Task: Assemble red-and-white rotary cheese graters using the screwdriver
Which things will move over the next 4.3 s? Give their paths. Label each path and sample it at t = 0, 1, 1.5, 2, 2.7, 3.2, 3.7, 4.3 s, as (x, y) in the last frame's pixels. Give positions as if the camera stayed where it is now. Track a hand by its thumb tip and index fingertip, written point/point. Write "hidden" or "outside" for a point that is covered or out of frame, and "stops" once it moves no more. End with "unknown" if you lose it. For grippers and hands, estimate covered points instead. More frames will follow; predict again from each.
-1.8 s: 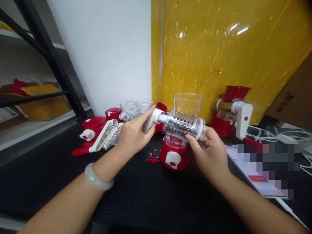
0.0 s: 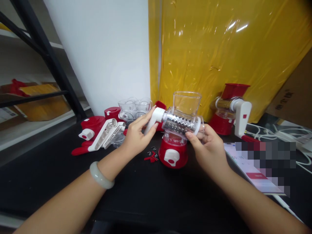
white crank handle with red grip: (151, 122) (153, 122) (154, 123) (151, 131) (146, 139) (157, 95) (148, 117) (157, 131)
left hand: (156, 126)/(155, 108) (156, 126)/(155, 108) (159, 126)/(157, 110) (158, 125)/(157, 111) (128, 152)/(133, 149) (146, 72)/(149, 70) (137, 112)/(140, 113) (143, 140)/(128, 141)
right hand: (187, 132)/(189, 130) (189, 132)/(189, 131) (188, 131)/(188, 129) (193, 127)/(190, 129) (196, 125)/(197, 113) (198, 125)/(197, 114) (203, 126)/(196, 114) (205, 124)/(197, 115)

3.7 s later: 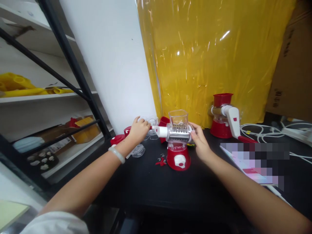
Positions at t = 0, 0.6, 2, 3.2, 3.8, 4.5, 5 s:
rotary grater body with red base and steel drum: (179, 140) (179, 140) (178, 140) (177, 142) (188, 139) stops
white crank handle with red grip: (156, 130) (153, 141) (160, 117) (157, 119) (165, 141) (163, 144) (163, 144)
left hand: (147, 127)/(149, 128) (148, 142)/(142, 144) (152, 103)/(149, 109) (146, 109)/(147, 105) (157, 151)/(160, 146) (159, 131)/(160, 129) (164, 134)/(163, 133)
right hand: (192, 132)/(189, 124) (193, 131)/(189, 124) (193, 130)/(189, 124) (192, 131)/(188, 125) (202, 124)/(197, 122) stops

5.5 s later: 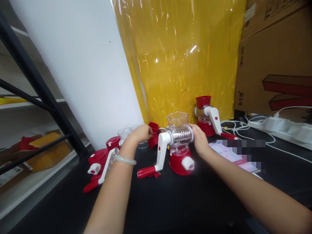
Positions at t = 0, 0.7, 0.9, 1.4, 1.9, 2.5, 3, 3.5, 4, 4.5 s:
red food pusher: (154, 129) (169, 106) (169, 106) (170, 107) (171, 107) (170, 108) (147, 103) (153, 107) (165, 110) (166, 110)
left hand: (150, 136)/(152, 137) (157, 113)/(162, 111) (158, 113)/(163, 110) (159, 114)/(165, 112) (161, 116)/(165, 111) (162, 118)/(164, 117) (141, 100)/(143, 106) (147, 100)/(145, 100) (169, 101)/(160, 97) (168, 100)/(160, 96)

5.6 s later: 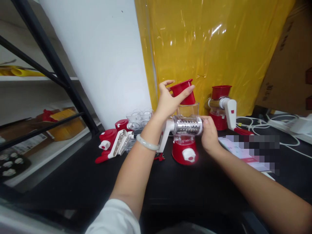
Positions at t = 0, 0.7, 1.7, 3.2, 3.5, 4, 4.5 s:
rotary grater body with red base and steel drum: (186, 133) (186, 133) (190, 135) (196, 104) (197, 109) (198, 115) (196, 116)
white crank handle with red grip: (164, 137) (164, 137) (171, 144) (210, 131) (208, 126) (208, 126) (206, 121)
red food pusher: (184, 93) (189, 105) (191, 109) (196, 71) (202, 81) (200, 91) (199, 93)
left hand: (191, 87)/(173, 80) (200, 100)/(189, 95) (182, 124)/(183, 103) unknown
right hand: (204, 120)/(198, 121) (204, 120)/(198, 121) (209, 114)/(196, 116) (184, 104)/(204, 77) (191, 105)/(202, 91) (194, 109)/(204, 96) (193, 107)/(201, 99)

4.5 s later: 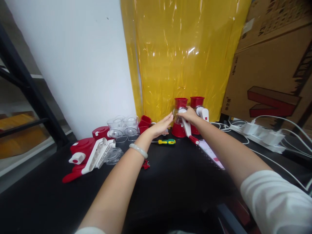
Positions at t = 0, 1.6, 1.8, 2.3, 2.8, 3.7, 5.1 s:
white crank handle with red grip: (91, 157) hidden (95, 154) (140, 121) (147, 131) (147, 130) (155, 138)
small red plastic latch: hidden hidden hidden hidden (146, 159) (157, 137) (161, 137)
right hand: (176, 114)/(183, 108) (155, 145)/(153, 145) (151, 154)/(148, 154) (148, 163)/(143, 163) (149, 157)/(147, 157) (159, 139)/(155, 135) (162, 135)/(163, 136)

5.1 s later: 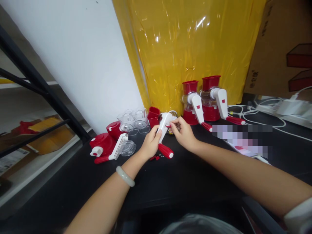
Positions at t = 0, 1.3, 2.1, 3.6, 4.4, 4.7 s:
right hand: (170, 124)/(172, 126) (168, 130)/(169, 127) (168, 129)/(170, 126) (169, 131)/(171, 129) (169, 132)/(172, 130) (166, 133)/(171, 129)

